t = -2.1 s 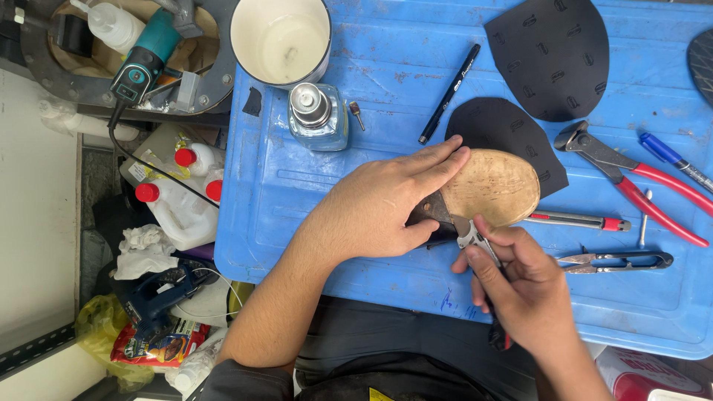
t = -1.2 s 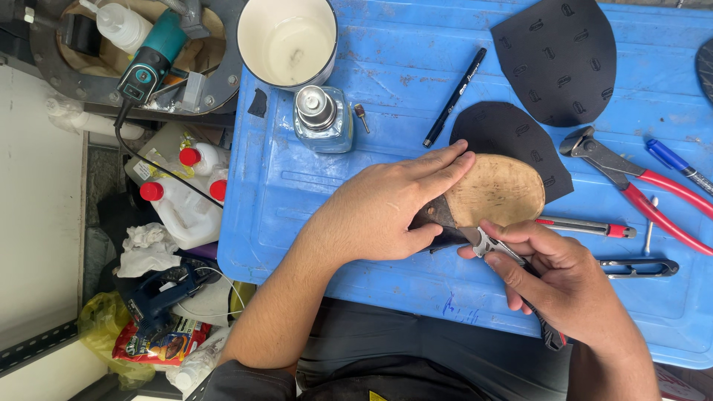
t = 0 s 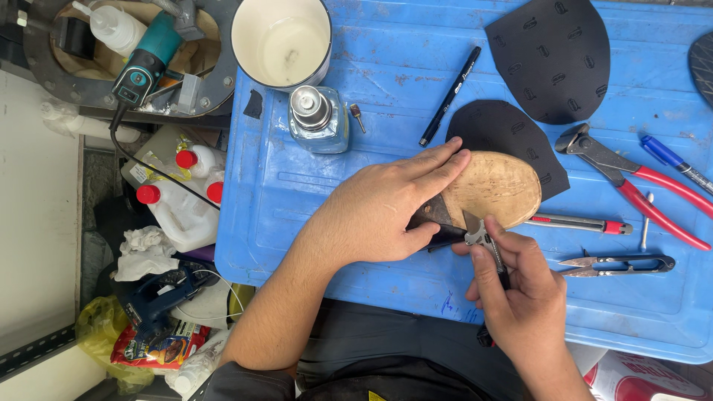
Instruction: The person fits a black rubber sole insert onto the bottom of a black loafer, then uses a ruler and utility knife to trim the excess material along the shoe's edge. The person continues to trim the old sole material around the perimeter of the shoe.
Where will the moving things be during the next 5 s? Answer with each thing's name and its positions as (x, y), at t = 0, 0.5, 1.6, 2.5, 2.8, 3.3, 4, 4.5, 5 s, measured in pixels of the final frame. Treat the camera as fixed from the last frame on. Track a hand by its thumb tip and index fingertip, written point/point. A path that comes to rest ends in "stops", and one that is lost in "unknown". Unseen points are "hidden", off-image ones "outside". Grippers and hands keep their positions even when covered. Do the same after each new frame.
black and red folding utility knife: (494, 268) (499, 280) (501, 276) (541, 278) (544, 226) (541, 225) (537, 226) (547, 228) (556, 242)
left hand: (431, 232)/(467, 148) (430, 232)/(466, 150) (428, 233)/(465, 154) (438, 230)/(456, 192) (436, 231)/(454, 191) (436, 231)/(453, 191) (439, 230)/(455, 189) (436, 232)/(454, 191) (437, 230)/(450, 203)
right hand: (473, 256)/(484, 224) (471, 270)/(479, 239) (472, 268)/(477, 235) (507, 276)/(507, 249) (487, 256)/(494, 235) (483, 251)/(460, 221) (474, 239)/(464, 208) (475, 251)/(461, 219) (499, 263)/(488, 225)

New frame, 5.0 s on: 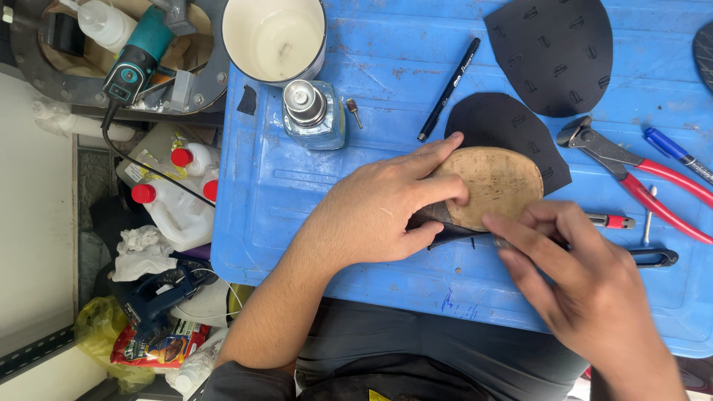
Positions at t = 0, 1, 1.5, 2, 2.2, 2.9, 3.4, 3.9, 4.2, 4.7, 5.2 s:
black loafer with tan worn sole: (471, 194) (475, 193) (483, 198) (478, 195) (475, 192) (474, 192) (474, 192) (475, 196) (472, 193) (447, 190) (444, 186)
black and red folding utility knife: (560, 242) (554, 281) (551, 277) (545, 286) (546, 300) (535, 246) (526, 299) (526, 307) stops
black rubber half-sole piece: (551, 52) (551, 52) (551, 52) (551, 52) (551, 52) (551, 52) (551, 52) (551, 40) (668, 46) (545, 196) (537, 188)
left hand: (438, 230)/(451, 203) (433, 229)/(447, 209) (431, 237)/(468, 138) (428, 236)/(472, 136) (430, 235)/(468, 134) (430, 235)/(467, 134) (430, 235)/(468, 132) (431, 242)/(458, 139) (436, 240)/(456, 136) (453, 223)/(452, 141) (470, 210)/(448, 141)
right hand: (501, 263)/(491, 224) (532, 267)/(541, 250) (582, 210)/(593, 195) (513, 307)/(516, 271) (520, 305)/(507, 267) (499, 261)/(479, 227) (497, 312)/(480, 281) (536, 92)/outside (626, 83)/(654, 36) (542, 181)/(537, 133) (534, 163)/(528, 121)

